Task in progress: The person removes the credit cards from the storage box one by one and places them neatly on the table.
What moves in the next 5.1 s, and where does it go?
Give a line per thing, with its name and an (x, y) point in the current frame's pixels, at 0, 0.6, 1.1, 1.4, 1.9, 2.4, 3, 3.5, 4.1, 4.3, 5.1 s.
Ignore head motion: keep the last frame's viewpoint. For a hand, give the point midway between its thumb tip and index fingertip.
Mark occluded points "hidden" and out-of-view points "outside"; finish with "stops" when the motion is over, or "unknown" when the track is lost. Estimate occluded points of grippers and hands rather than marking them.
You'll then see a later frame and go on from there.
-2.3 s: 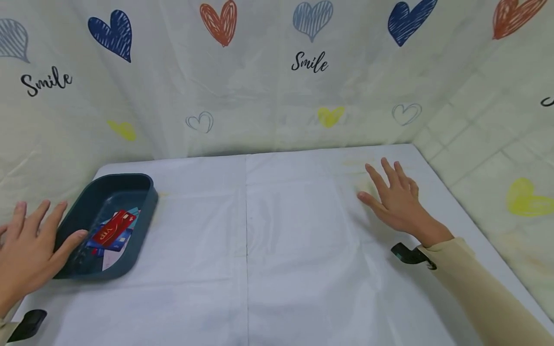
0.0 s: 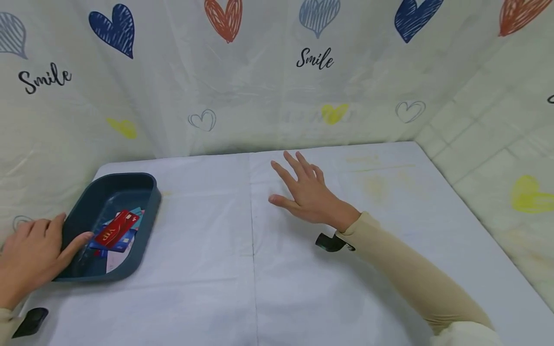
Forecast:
dark teal storage box: (110, 227) (112, 227) (114, 227) (118, 228) (123, 228) (123, 228) (133, 229) (138, 227) (144, 228) (145, 229) (153, 231)
left hand: (81, 227) (76, 235) (78, 234) (82, 233) (86, 232) (88, 233) (97, 233) (105, 231) (111, 234) (115, 233) (124, 231)
right hand: (279, 181) (248, 194) (215, 213) (199, 220) (181, 230) (169, 235) (170, 234) (179, 229) (187, 228) (190, 228) (197, 231)

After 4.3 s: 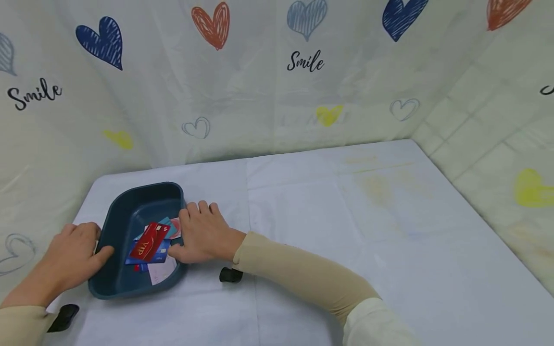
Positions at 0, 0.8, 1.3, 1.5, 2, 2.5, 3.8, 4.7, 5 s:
dark teal storage box: (139, 239) (148, 241) (153, 241) (155, 242) (160, 242) (167, 242) (183, 241) (197, 240) (200, 239)
left hand: (110, 245) (120, 243) (125, 244) (127, 244) (132, 244) (138, 242) (155, 240) (169, 239) (173, 238)
right hand: (186, 237) (192, 239) (198, 240) (199, 240) (205, 241) (213, 240) (228, 242) (241, 242) (244, 241)

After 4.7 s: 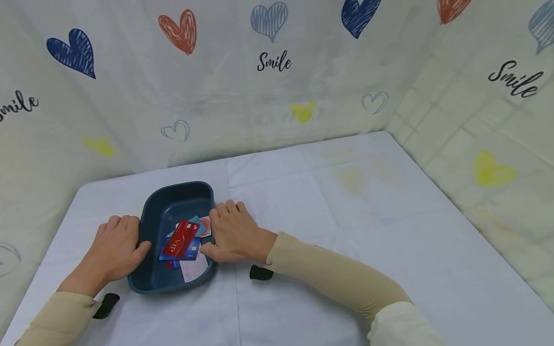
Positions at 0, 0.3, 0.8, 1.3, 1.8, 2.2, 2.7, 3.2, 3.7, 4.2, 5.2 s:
dark teal storage box: (175, 237) (178, 236) (181, 235) (186, 235) (186, 234) (193, 234) (198, 233) (209, 231) (215, 231) (222, 229) (233, 228)
left hand: (148, 238) (152, 237) (155, 237) (160, 235) (161, 234) (167, 233) (172, 232) (181, 230) (188, 228) (194, 228) (204, 227)
right hand: (217, 237) (220, 236) (223, 235) (228, 235) (228, 234) (233, 234) (240, 234) (249, 232) (258, 232) (267, 231) (277, 229)

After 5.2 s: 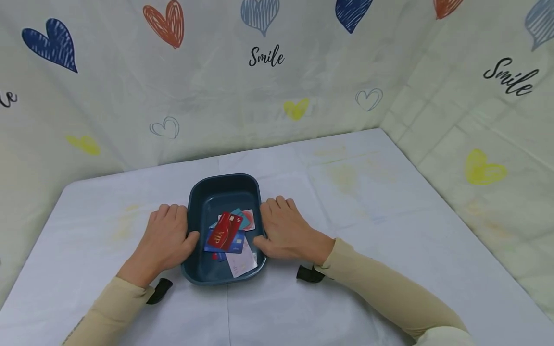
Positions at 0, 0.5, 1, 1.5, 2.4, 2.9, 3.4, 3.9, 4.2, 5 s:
dark teal storage box: (224, 229) (227, 228) (232, 228) (237, 227) (246, 227) stops
left hand: (194, 228) (197, 227) (201, 227) (205, 226) (215, 228) stops

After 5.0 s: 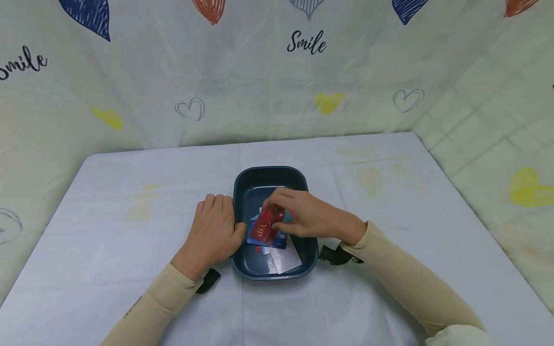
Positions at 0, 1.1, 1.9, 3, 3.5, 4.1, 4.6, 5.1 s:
red VIP cards: (267, 224) (267, 225) (266, 226) (265, 226) (264, 226) (264, 227) (265, 233) (269, 236)
right hand: (277, 220) (274, 223) (251, 202) (260, 221) (264, 223) (265, 222) (265, 223) (268, 227)

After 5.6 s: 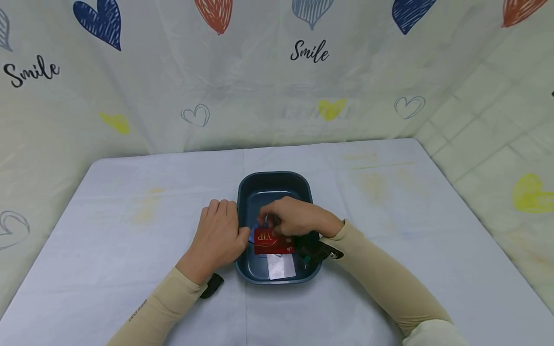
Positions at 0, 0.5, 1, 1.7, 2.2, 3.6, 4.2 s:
red VIP cards: (274, 241) (275, 243) (278, 243) (278, 242) (278, 240) (276, 216) (282, 214)
right hand: (274, 232) (275, 232) (278, 232) (278, 232) (278, 230) (284, 203) (293, 202)

